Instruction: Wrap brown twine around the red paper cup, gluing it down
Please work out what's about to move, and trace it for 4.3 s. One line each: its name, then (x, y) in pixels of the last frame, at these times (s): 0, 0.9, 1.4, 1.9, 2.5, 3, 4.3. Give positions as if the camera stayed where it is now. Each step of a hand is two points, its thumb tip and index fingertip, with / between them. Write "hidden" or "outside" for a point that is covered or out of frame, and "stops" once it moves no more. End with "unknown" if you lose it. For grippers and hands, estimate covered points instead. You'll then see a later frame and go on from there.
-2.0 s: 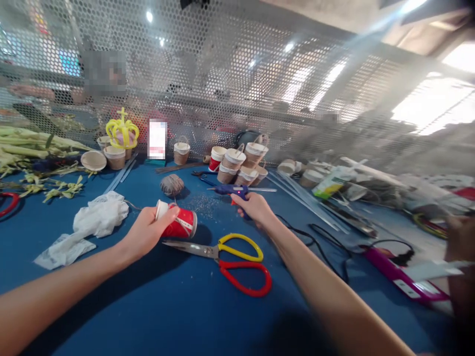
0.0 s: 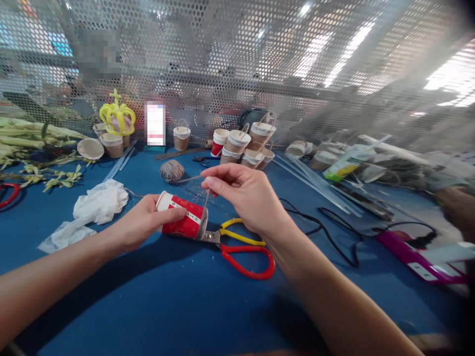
red paper cup: (183, 217) (183, 217) (183, 213) (178, 215) (179, 214) (180, 213) (178, 205)
left hand: (189, 211)/(187, 213) (191, 216)/(192, 217) (188, 214)/(187, 215) (185, 200)/(185, 202) (184, 199)/(185, 203) (188, 216)/(188, 221) (186, 196)/(189, 201)
right hand: (206, 181)/(203, 176) (202, 188)/(199, 186) (200, 193)/(196, 191) (195, 194)/(194, 193) (192, 197)/(193, 194) (193, 191)/(193, 189) (204, 212)/(207, 202)

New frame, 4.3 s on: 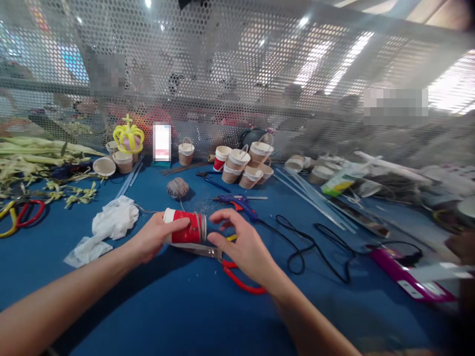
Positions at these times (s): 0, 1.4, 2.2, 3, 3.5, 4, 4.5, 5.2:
red paper cup: (185, 226) (176, 214) (171, 212) (171, 212) (173, 212) stops
blue hot glue gun: (239, 203) (242, 191) (226, 230) (222, 233) (226, 231) (229, 228) stops
left hand: (192, 219)/(194, 222) (182, 209)/(182, 213) (177, 203)/(178, 207) (177, 202)/(179, 208) (180, 207)/(182, 211) (183, 211)/(183, 216) (184, 215)/(185, 218) (183, 211)/(184, 216)
right hand: (207, 234)/(210, 224) (233, 207)/(236, 210) (220, 235)/(220, 237) (223, 236)/(220, 240) (224, 236)/(222, 238) (227, 234)/(224, 235) (228, 233)/(226, 236) (228, 235)/(226, 239)

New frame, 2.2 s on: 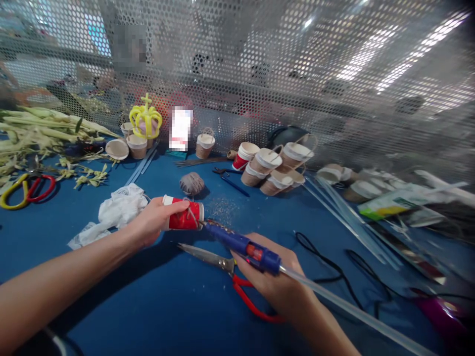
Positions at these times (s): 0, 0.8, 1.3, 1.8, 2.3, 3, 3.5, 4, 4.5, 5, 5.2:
blue hot glue gun: (246, 248) (243, 252) (248, 251) (252, 248) (256, 248) (255, 251) (251, 255) (251, 255) (256, 252) (245, 259) (249, 256)
left hand: (190, 204)/(192, 209) (191, 203)/(192, 210) (194, 210)/(195, 214) (196, 215)/(196, 219) (198, 220)/(198, 222) (197, 216)/(197, 220) (193, 209)/(193, 214) (193, 210)/(193, 215) (197, 216)/(196, 219) (192, 208)/(193, 211) (193, 208)/(193, 211)
right hand: (237, 251)/(236, 253) (242, 254)/(237, 257) (242, 254)/(239, 256) (246, 252)/(243, 253) (248, 250)/(246, 254) (248, 253)/(245, 258) (245, 258)/(244, 265) (245, 257)/(244, 262) (249, 255)/(245, 258) (246, 262)/(242, 267) (243, 258)/(242, 264)

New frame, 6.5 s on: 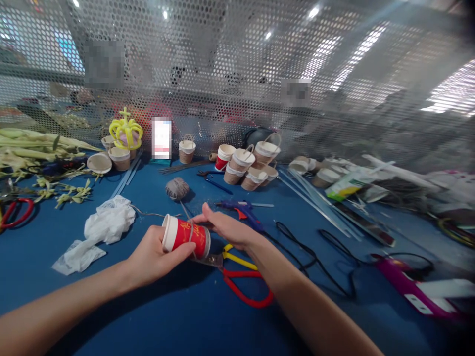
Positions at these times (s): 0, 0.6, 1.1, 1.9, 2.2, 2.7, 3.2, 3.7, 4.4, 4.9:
ball of brown twine: (177, 189) (176, 182) (170, 169) stops
left hand: (194, 246)/(183, 256) (188, 225)/(187, 228) (188, 226)/(186, 231) (192, 235)/(192, 239) (193, 236)/(193, 237) (194, 238)/(193, 237) (192, 236)/(193, 235) (191, 233)/(190, 231) (190, 228)/(187, 228) (191, 232)/(189, 232)
right hand: (203, 203)/(187, 227) (203, 206)/(203, 205) (204, 204)/(204, 204) (200, 203)/(202, 205) (199, 204)/(201, 208) (198, 206)/(200, 211) (197, 208)/(198, 213) (194, 211)/(197, 216) stops

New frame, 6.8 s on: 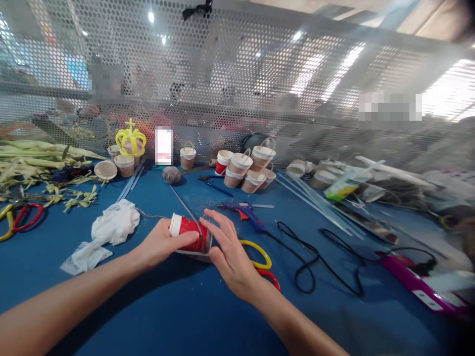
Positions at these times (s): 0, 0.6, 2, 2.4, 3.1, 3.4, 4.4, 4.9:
red paper cup: (190, 234) (191, 242) (185, 230) stops
blue hot glue gun: (242, 210) (242, 210) (243, 199) (247, 221) (236, 244) (235, 245) (237, 251) (241, 243)
left hand: (199, 233)/(196, 239) (202, 242)/(201, 247) (193, 226)/(189, 233) (191, 221)/(190, 229) (187, 216)/(191, 222) (187, 217)/(191, 222) (187, 215)/(190, 221) (193, 222)/(195, 228)
right hand: (210, 251)/(198, 222) (213, 272)/(197, 228) (246, 213)/(247, 203) (232, 237)/(228, 235) (225, 248)/(225, 252) (225, 250)/(225, 251) (229, 254)/(229, 259) (232, 245)/(228, 252)

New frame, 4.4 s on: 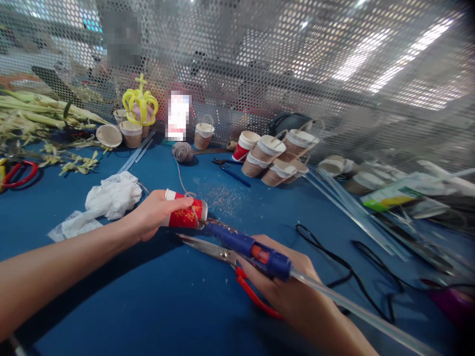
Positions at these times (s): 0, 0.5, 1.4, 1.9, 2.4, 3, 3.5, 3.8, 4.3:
blue hot glue gun: (252, 250) (262, 243) (263, 242) (260, 247) (260, 248) (258, 250) (252, 254) (252, 253) (270, 245)
left hand: (197, 199)/(199, 206) (204, 209)/(204, 216) (202, 210)/(200, 218) (200, 209)/(197, 216) (198, 209)/(197, 217) (198, 207)/(199, 215) (198, 202)/(195, 210) (197, 202)/(195, 210) (203, 215)/(202, 221)
right hand: (243, 254)/(242, 259) (251, 245)/(244, 252) (255, 245)/(244, 250) (252, 251)/(244, 256) (253, 251)/(243, 258) (249, 253)/(250, 264) (245, 258)/(249, 269) (245, 256)/(248, 266) (256, 252)/(245, 251)

